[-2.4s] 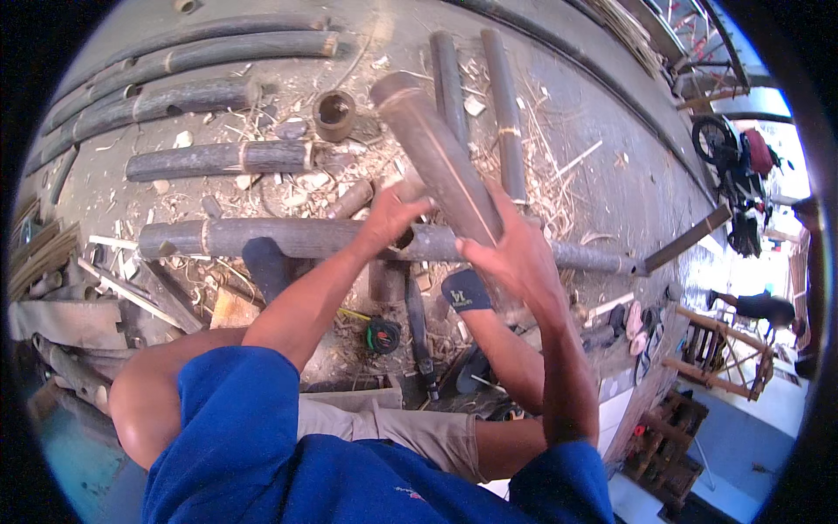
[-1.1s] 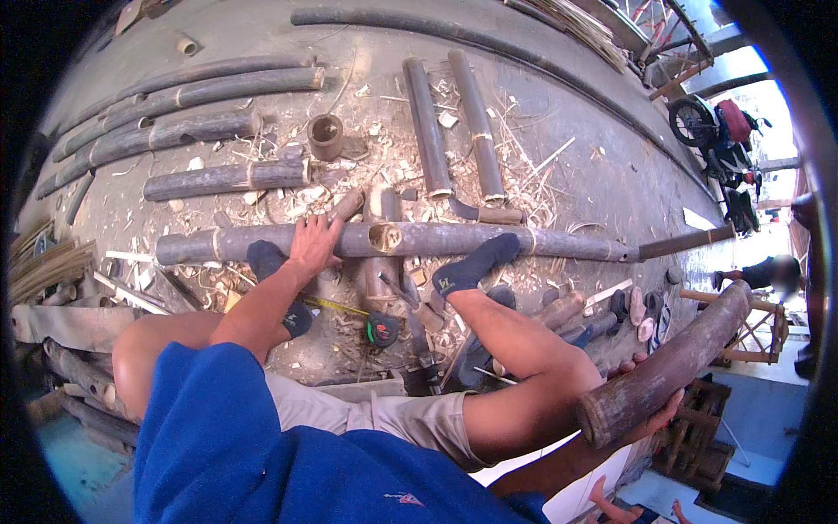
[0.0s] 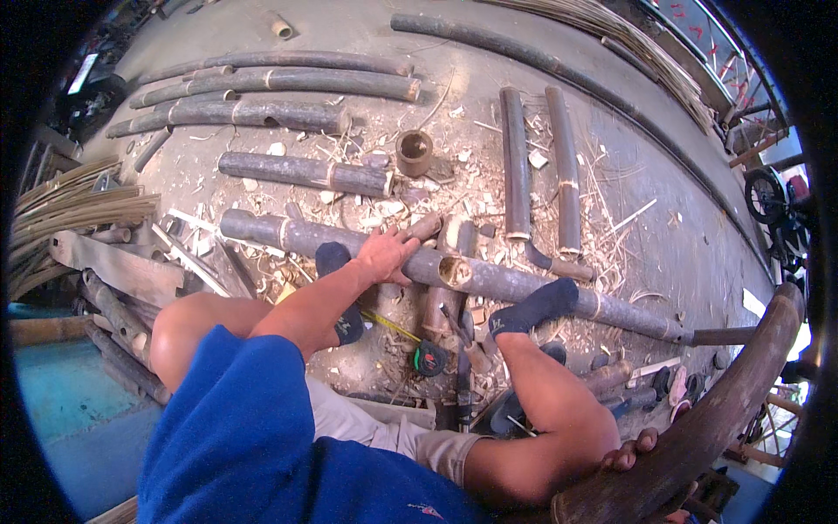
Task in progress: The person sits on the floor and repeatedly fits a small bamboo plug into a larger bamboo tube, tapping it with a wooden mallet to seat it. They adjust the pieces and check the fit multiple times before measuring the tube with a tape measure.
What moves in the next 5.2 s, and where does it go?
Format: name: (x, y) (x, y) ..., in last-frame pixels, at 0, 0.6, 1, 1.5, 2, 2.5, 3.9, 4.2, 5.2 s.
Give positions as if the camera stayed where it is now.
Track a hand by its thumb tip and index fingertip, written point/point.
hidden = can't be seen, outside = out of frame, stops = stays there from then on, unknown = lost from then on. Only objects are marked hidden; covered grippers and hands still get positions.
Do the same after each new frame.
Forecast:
brown bamboo tube with pale stripe: (714, 426) (735, 384) (715, 391) (678, 438) (681, 425) (775, 444) hidden hidden hidden
dark short bamboo tube: (306, 173) (297, 173) (275, 175) (320, 138) (461, 162) (519, 203) (543, 243) (495, 325) (635, 391)
left hand: (406, 285)/(414, 245) (369, 171)/(333, 197) (327, 179)/(327, 181) (326, 127)/(321, 113) (483, 218)/(449, 166) (517, 242)/(487, 186) (570, 210)/(520, 115) (575, 283)/(546, 170) (579, 310)/(556, 210)
right hand: (745, 371)/(755, 340) (764, 233)/(785, 239) (734, 305)/(762, 312) (629, 451)/(662, 461) (648, 465)/(642, 422) unknown

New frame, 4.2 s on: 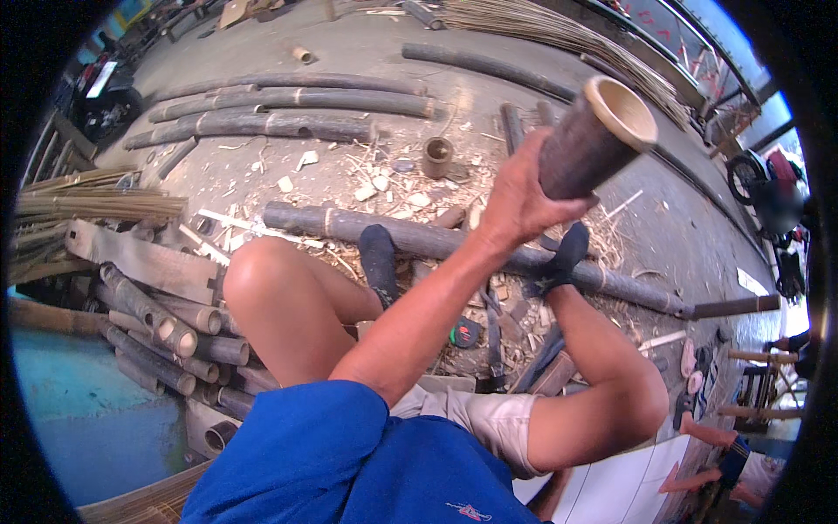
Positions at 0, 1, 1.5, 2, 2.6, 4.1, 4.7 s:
dark short bamboo tube: (557, 170) (621, 171) (473, 98) (389, 190) (397, 162) stops
long bamboo pole with carved hole: (465, 246) (465, 246) (465, 246) (465, 246) (480, 256) (486, 256) (489, 256)
curved knife with wooden handle: (448, 219) (448, 219) (448, 219) (448, 219) (448, 219) (500, 289) (506, 277)
left hand: (587, 204)/(555, 134) (594, 206)/(567, 150) (495, 92)/(467, 43) (402, 220)/(420, 185) (454, 276)/(452, 236) (460, 273)/(451, 238) (488, 266)/(457, 233)
right hand: (585, 421)/(594, 417) (564, 318)/(577, 310) (517, 318)/(528, 311) (501, 307)/(514, 294) (539, 236)/(548, 231) (487, 290)/(489, 286) (494, 283)/(494, 287)

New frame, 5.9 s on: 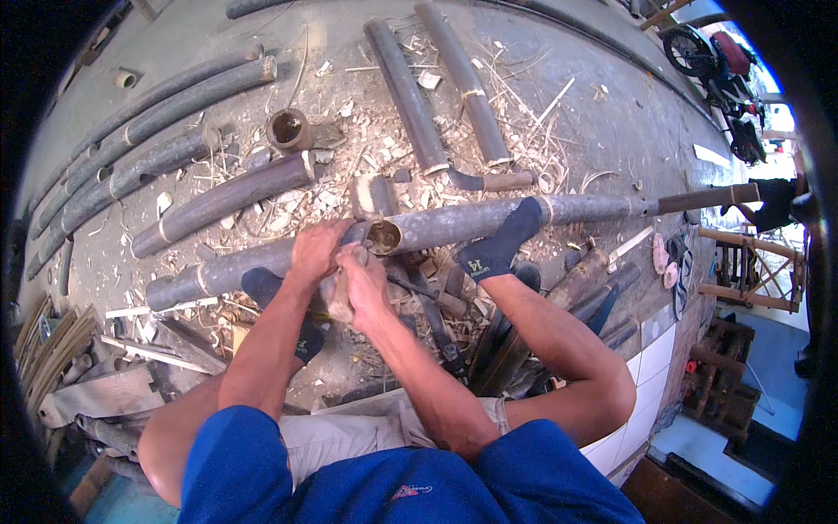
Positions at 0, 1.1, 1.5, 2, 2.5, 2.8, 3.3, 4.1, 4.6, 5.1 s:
curved knife with wooden handle: (347, 275) (400, 281) (421, 241) (447, 157) (364, 182) (388, 183) (432, 228) (328, 262) (368, 178) (420, 202)
left hand: (353, 247)/(346, 220) (374, 265)/(350, 224) (372, 267)/(353, 222) (424, 147)/(424, 151) (333, 172)/(378, 192) (375, 165)/(400, 201) (451, 216)/(444, 211) (345, 246)/(330, 235) (342, 158)/(379, 183) (425, 178)/(423, 223)
right hand: (337, 256)/(337, 254) (387, 286)/(393, 276) (414, 248)/(418, 228) (433, 131)/(427, 134) (317, 159)/(323, 163) (357, 152)/(363, 158) (457, 196)/(456, 192) (290, 269)/(287, 253) (333, 147)/(335, 142) (427, 161)/(436, 155)

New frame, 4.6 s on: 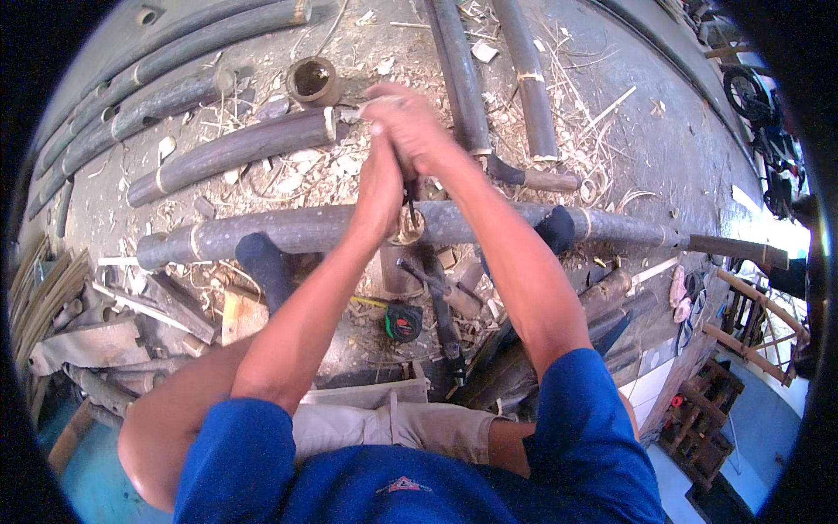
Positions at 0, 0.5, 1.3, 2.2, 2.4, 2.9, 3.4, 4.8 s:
curved knife with wooden handle: (399, 155) (457, 193) (333, 237) (465, 216) (453, 241) (416, 271) (403, 264) (441, 271)
left hand: (371, 123)/(410, 158) (464, 163)/(451, 209) (322, 224)/(328, 211) (477, 182)/(446, 205) (506, 175)/(470, 173) (410, 240)/(376, 188) (378, 250)/(369, 198) (383, 246)/(367, 196)
right hand: (363, 109)/(365, 102) (470, 143)/(480, 138) (287, 247)/(281, 235) (493, 203)/(497, 195) (446, 254)/(461, 241) (402, 272)/(412, 260) (388, 280)/(390, 271) (431, 257)/(439, 255)

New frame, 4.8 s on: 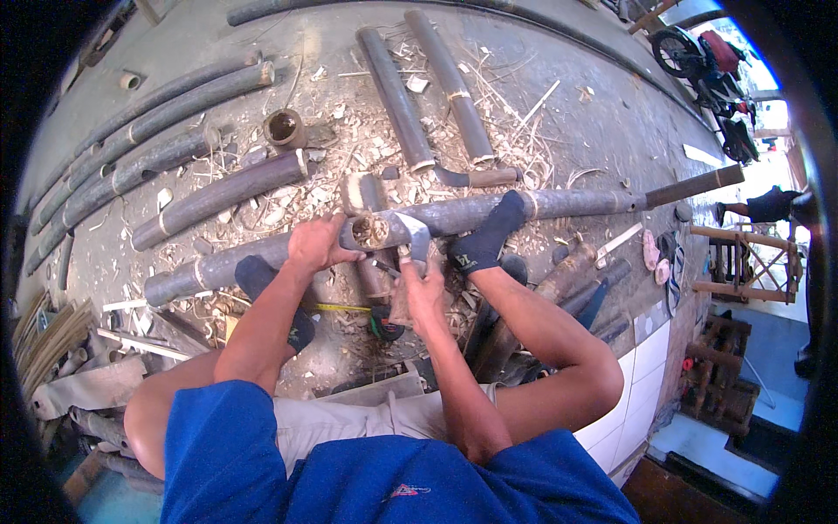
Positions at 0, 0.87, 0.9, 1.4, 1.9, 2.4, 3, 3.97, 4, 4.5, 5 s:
curved knife with wooden handle: (411, 269) (358, 274) (357, 274) (338, 266) (385, 267) (399, 261) (404, 257) (396, 351) stops
chisel with thick wooden handle: (430, 291) (430, 291) (430, 291) (430, 291) (430, 291) (430, 291) (430, 291) (430, 291) (430, 291) (429, 293) (441, 324)
left hand: (359, 259)/(340, 221) (363, 236)/(343, 215) (363, 236)/(344, 215) (366, 229)/(347, 220) (370, 238)/(348, 215) (381, 243)/(343, 220) (369, 255)/(345, 215) (359, 262)/(348, 212) (360, 262)/(349, 213) (356, 262)/(347, 211) (421, 321)/(436, 294)
right hand: (399, 257)/(408, 256) (356, 256)/(352, 267) (355, 255)/(352, 266) (348, 243)/(345, 249) (389, 245)/(373, 258) (398, 262)/(400, 268) (406, 255)/(400, 259) (396, 357)/(403, 342) (397, 354)/(404, 339) (424, 301)/(437, 280) (452, 305)/(444, 312)

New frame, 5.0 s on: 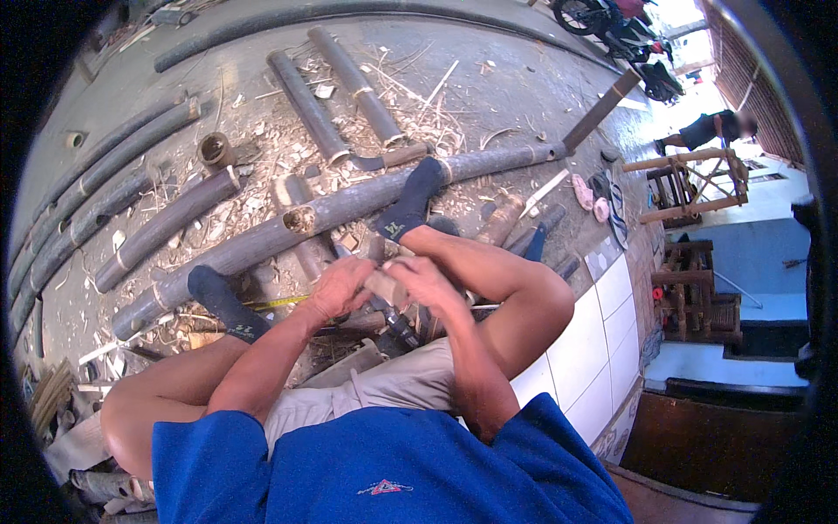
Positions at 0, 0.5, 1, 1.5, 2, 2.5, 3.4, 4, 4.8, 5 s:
brown bamboo tube with pale stripe: hidden hidden hidden hidden hidden hidden (490, 219) (423, 220) (442, 237) (427, 244)
chisel with thick wooden handle: (377, 282) (282, 202) (273, 215) (265, 227) (264, 235) (377, 238) (292, 168) (169, 152) (348, 244) (343, 243)
left hand: (367, 296)/(373, 266) (295, 205)/(271, 200) (273, 235)/(254, 227) (273, 238)/(252, 227) (278, 235)/(258, 234) (381, 254)/(370, 226) (314, 172)/(295, 157) (179, 132)/(176, 142) (362, 258)/(357, 237) (356, 257)/(353, 236)
right hand: (386, 267)/(383, 278) (582, 288)/(575, 282) (476, 274)/(480, 278) (456, 239)/(496, 243) (471, 288)/(489, 283) (460, 349)/(474, 335) (466, 293)/(478, 265) (412, 285)/(431, 254) (412, 325)/(433, 280) (401, 335)/(422, 289)

